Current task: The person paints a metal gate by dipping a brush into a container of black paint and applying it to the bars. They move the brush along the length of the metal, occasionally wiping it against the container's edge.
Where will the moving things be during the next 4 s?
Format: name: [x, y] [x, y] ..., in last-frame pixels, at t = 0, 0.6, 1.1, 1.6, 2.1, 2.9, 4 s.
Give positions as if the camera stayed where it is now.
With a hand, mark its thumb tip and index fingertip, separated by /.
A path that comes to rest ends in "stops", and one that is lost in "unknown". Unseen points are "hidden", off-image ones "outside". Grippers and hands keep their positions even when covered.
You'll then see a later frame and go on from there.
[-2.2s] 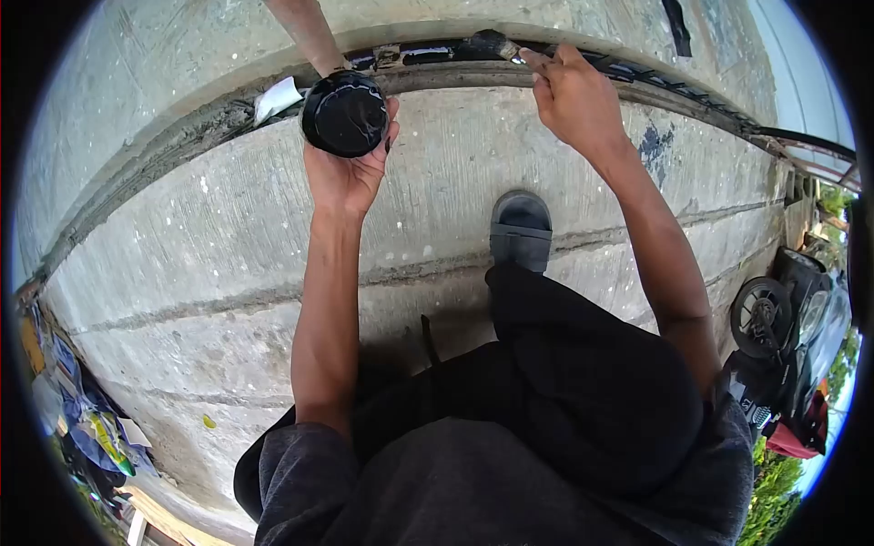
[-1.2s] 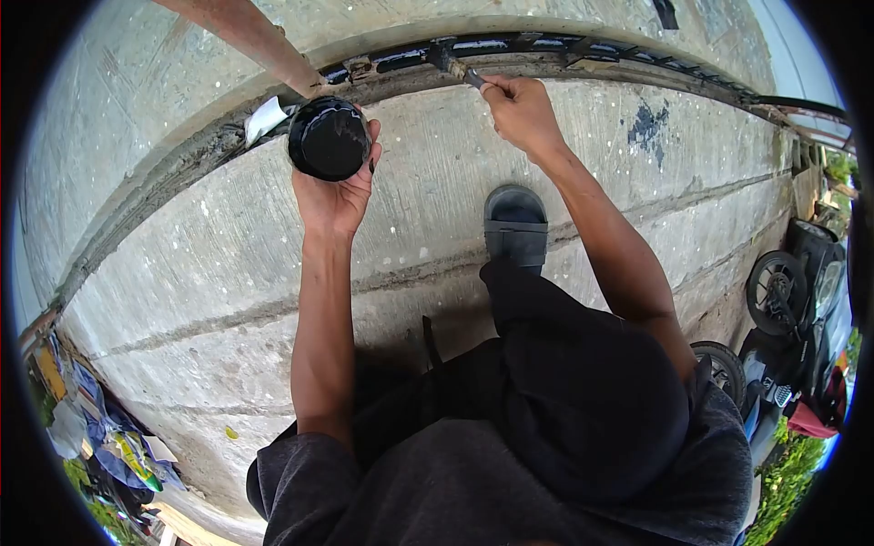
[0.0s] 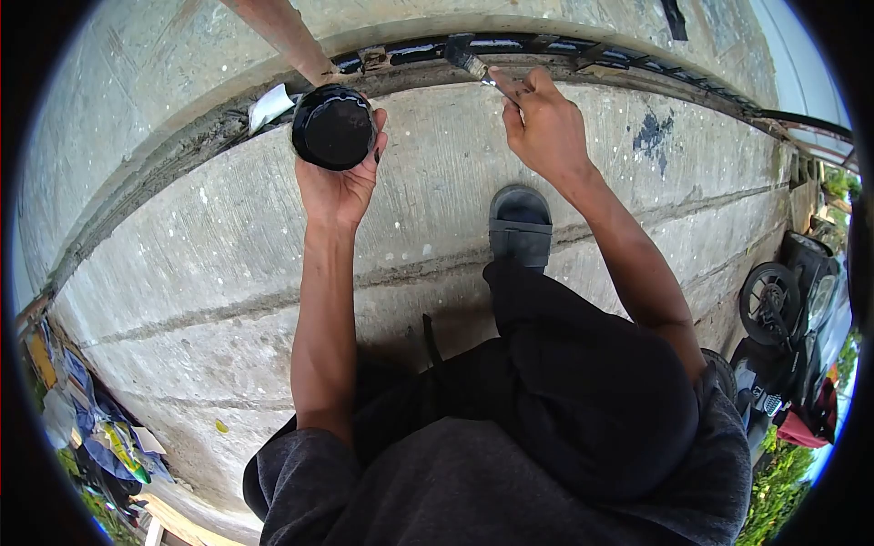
paintbrush with gold-tipped handle: [489, 75] [498, 72] [490, 73] [498, 76] [504, 64] [535, 78] [559, 93]
right hand: [512, 105]/[494, 74] [520, 98]/[502, 69] [512, 100]/[498, 67] [525, 107]/[508, 74] [533, 83]/[519, 64] [550, 99]/[548, 81] [567, 119]/[566, 107]

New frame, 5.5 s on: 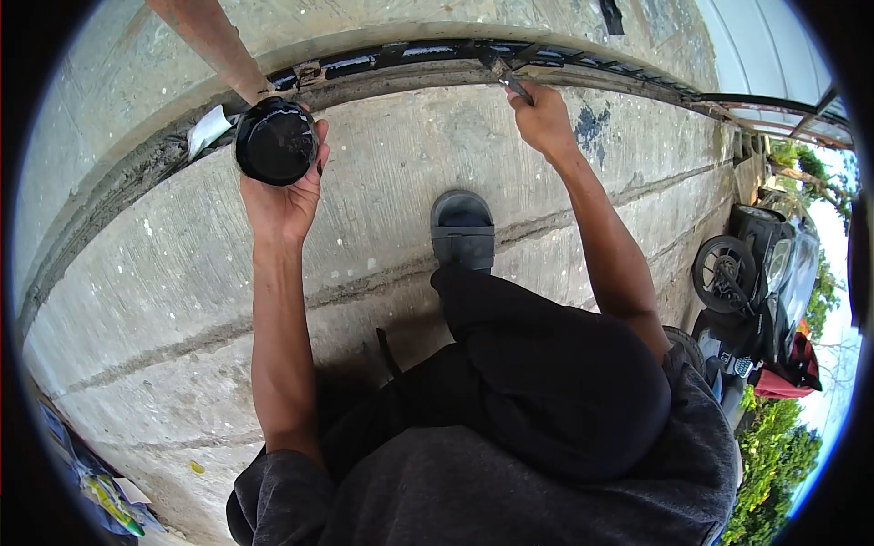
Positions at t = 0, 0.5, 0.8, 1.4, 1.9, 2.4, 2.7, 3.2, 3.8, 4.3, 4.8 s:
round container of black paint: [277, 141] [273, 141] [267, 141] [285, 153] [365, 144] [306, 172] [275, 216] [242, 290] [249, 344] [250, 357] [248, 319]
paintbrush with gold-tipped handle: [508, 79] [512, 75] [494, 80] [467, 10] [486, 10] [443, 7] [523, 3] outside [350, 19] [352, 30] [389, 21]
left hand: [248, 136]/[284, 107] [248, 136]/[283, 108] [243, 137]/[277, 108] [256, 141]/[298, 112] [317, 108]/[387, 93] [256, 140]/[331, 113] [232, 187]/[293, 157] [200, 266]/[246, 224] [207, 318]/[243, 278] [205, 330]/[240, 289] [209, 294]/[247, 250]
right hand: [509, 95]/[510, 92] [517, 93]/[518, 84] [509, 97]/[512, 89] [516, 0]/outside [523, 4]/[516, 8] outside/[478, 2] outside outside outside [354, 8]/[363, 12] outside

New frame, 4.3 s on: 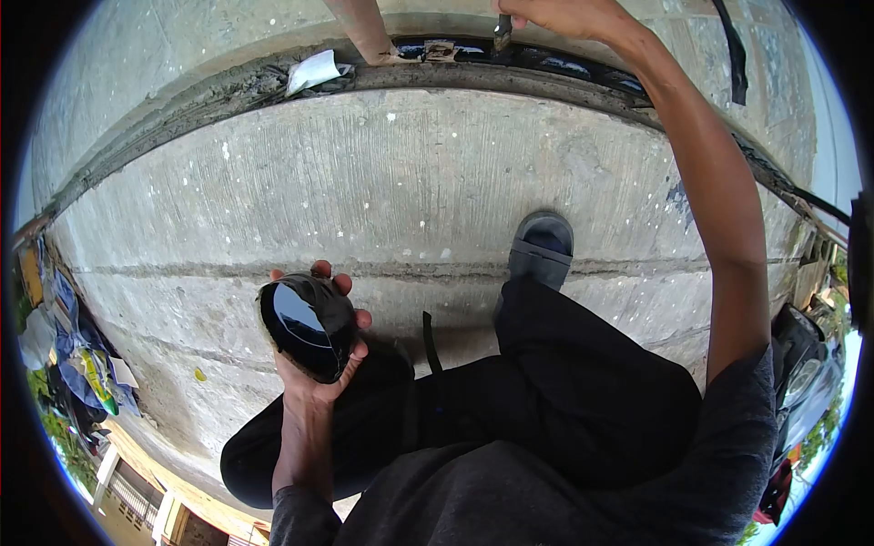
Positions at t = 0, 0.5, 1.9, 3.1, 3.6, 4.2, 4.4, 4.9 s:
round container of black paint: [309, 326] [318, 291] [326, 288] [322, 158] [303, 155] [297, 142] [329, 138] [350, 133]
paintbrush with gold-tipped handle: [503, 26] [538, 25] outside [534, 70] [497, 77] [443, 84] [427, 108] [356, 182]
left hand: [267, 285]/[318, 259] [282, 252]/[336, 222] [284, 250]/[339, 222] [290, 145]/[336, 113] [276, 151]/[308, 118] [268, 145]/[299, 114] [281, 144]/[324, 113] [293, 136]/[340, 108]
right hand: [511, 4]/[518, 10] outside/[566, 3] outside [544, 54]/[536, 58] [505, 78]/[499, 72] [457, 90]/[458, 79] [456, 111]/[447, 94] [386, 203]/[365, 173]

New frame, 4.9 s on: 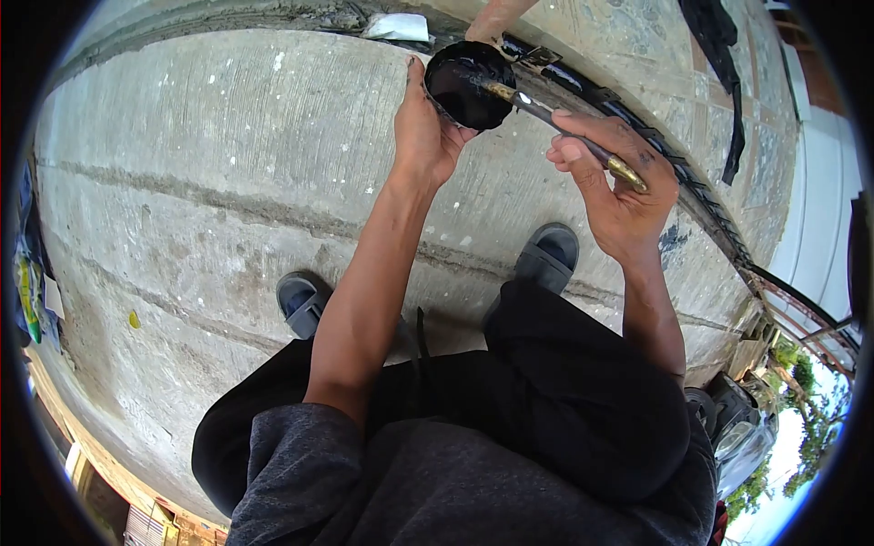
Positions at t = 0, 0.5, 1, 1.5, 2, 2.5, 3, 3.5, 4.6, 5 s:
round container of black paint: [470, 86] [500, 73] [453, 72] [427, 63] [425, 61] [417, 65] [407, 67] [404, 70] [412, 63] [401, 65]
paintbrush with gold-tipped handle: [546, 117] [581, 126] [579, 111] [573, 91] [562, 110] [575, 23] [511, 52] [565, 85] [590, 103] [570, 114]
left hand: [413, 62]/[467, 61] [448, 51]/[494, 49] [406, 61]/[450, 54] [381, 58]/[425, 44] [377, 57]/[421, 42] [369, 62]/[414, 43] [353, 69]/[401, 46] [357, 61]/[403, 42] [382, 53]/[421, 39] [371, 56]/[407, 41]
right hand: [566, 145]/[563, 114] [596, 157]/[598, 128] [579, 121]/[577, 102] [577, 106]/[577, 88] [555, 111]/[557, 95] [583, 11]/[584, 19] [511, 54]/[526, 52] [566, 84]/[567, 77] [586, 108]/[584, 96] [563, 116]/[561, 102]

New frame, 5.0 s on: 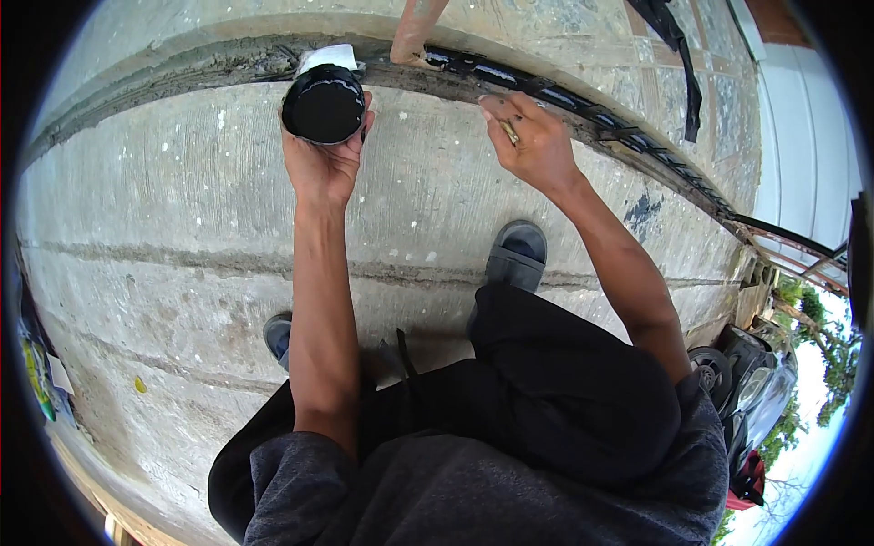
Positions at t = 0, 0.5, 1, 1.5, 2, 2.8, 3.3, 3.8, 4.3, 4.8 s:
round container of black paint: [325, 105] [330, 106] [333, 107] [331, 107] [337, 106] [337, 111] [374, 110] [394, 90] [404, 81] [348, 105]
paintbrush with gold-tipped handle: [498, 113] [516, 99] [501, 112] [518, 113] [509, 113] [479, 90] [435, 117] [468, 111] [544, 38] [487, 29]
left hand: [295, 103]/[326, 80] [301, 101]/[337, 81] [305, 101]/[339, 82] [302, 102]/[335, 82] [311, 99]/[344, 80] [304, 107]/[341, 87] [318, 106]/[369, 89] [339, 85]/[388, 69] [351, 72]/[401, 59] [314, 98]/[354, 81]
right hand: [491, 117]/[487, 103] [513, 106]/[513, 96] [502, 121]/[502, 111] [512, 115]/[511, 103] [515, 129]/[511, 115] [478, 102]/[475, 88] [434, 125]/[431, 107] [487, 138]/[476, 117] [597, 30]/[572, 24] [505, 17]/[502, 22]

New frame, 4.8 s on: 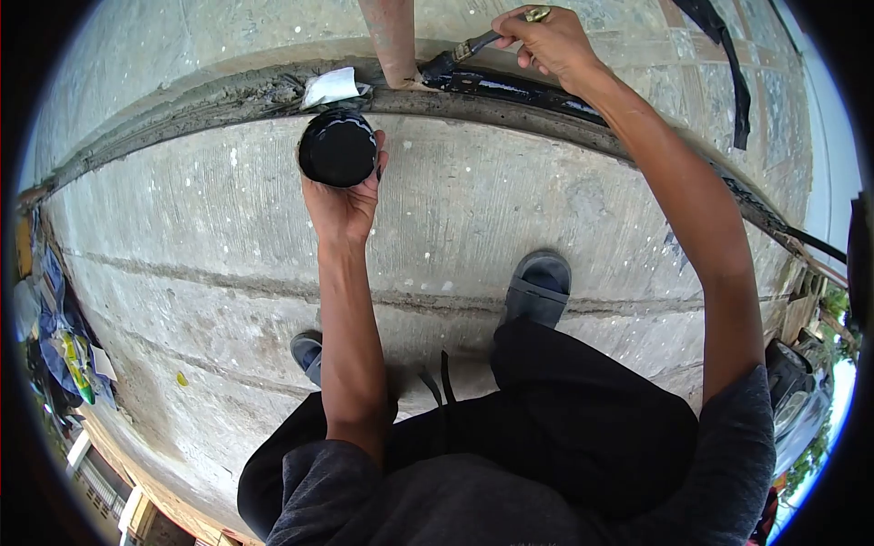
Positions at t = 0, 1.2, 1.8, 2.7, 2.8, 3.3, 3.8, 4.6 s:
round container of black paint: [337, 149] [293, 147] [272, 161] [286, 154] [292, 152] [296, 150] [301, 148] [286, 163]
paintbrush with gold-tipped handle: [481, 42] [446, 110] [445, 137] [514, 138] [514, 132] [527, 143] [572, 192] [491, 137]
left hand: [301, 146]/[341, 121] [263, 150]/[296, 114] [243, 165]/[273, 130] [265, 156]/[294, 120] [269, 154]/[296, 119] [274, 150]/[304, 116] [279, 146]/[306, 114] [262, 165]/[291, 130]
right hand: [499, 25]/[498, 30] [447, 117]/[442, 103] [457, 176]/[444, 156] [518, 169]/[512, 150] [513, 161]/[507, 141] [529, 177]/[523, 156] [570, 217]/[570, 199] [488, 157]/[478, 135]

